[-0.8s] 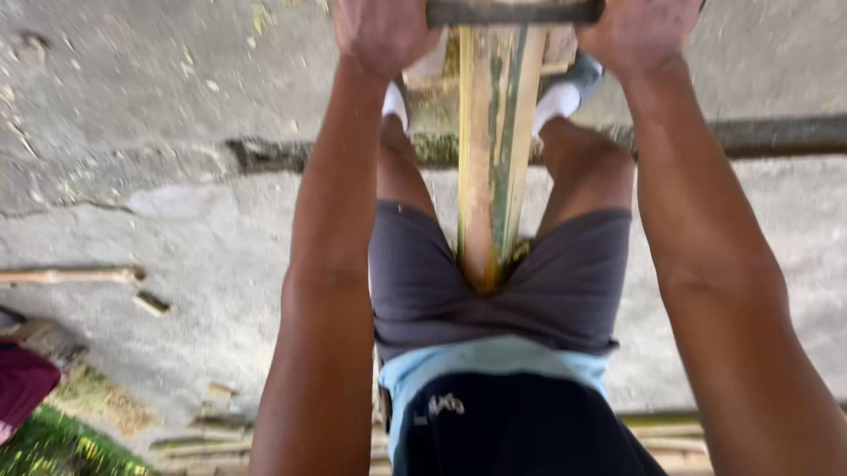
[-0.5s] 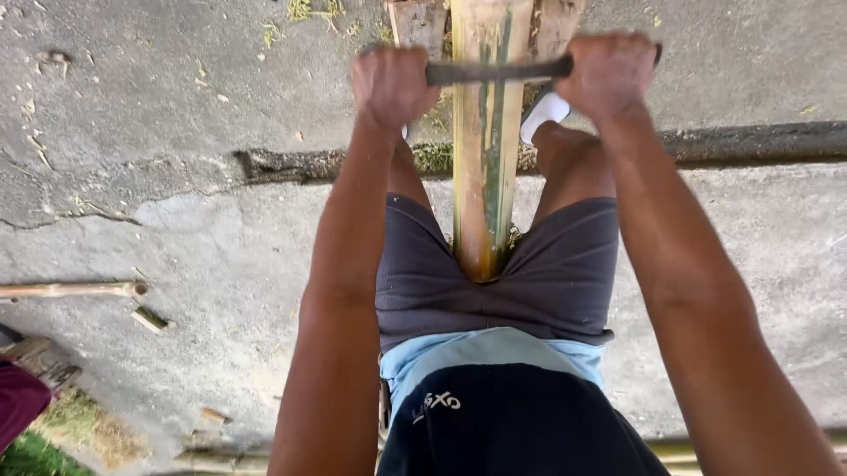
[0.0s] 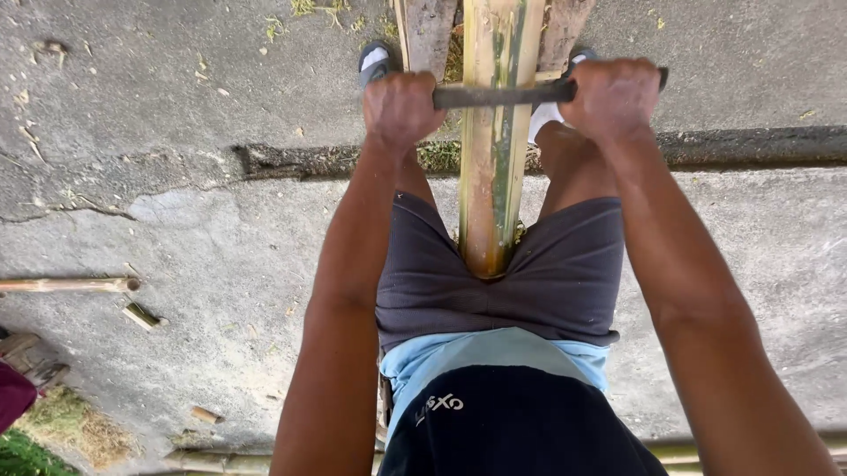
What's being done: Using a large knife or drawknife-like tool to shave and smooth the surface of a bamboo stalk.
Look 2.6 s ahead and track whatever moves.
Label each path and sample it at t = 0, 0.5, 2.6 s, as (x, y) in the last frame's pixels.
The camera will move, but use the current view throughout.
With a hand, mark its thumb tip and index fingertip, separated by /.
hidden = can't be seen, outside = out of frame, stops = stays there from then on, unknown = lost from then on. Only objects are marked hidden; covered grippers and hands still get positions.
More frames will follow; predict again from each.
long dark metal drawknife: (504, 95) (509, 31) (496, 19)
left hand: (435, 90)/(422, 105) (436, 22)/(426, 28) (416, 25)/(407, 24)
right hand: (574, 75)/(591, 103) (587, 38)/(597, 32) (557, 36)/(569, 44)

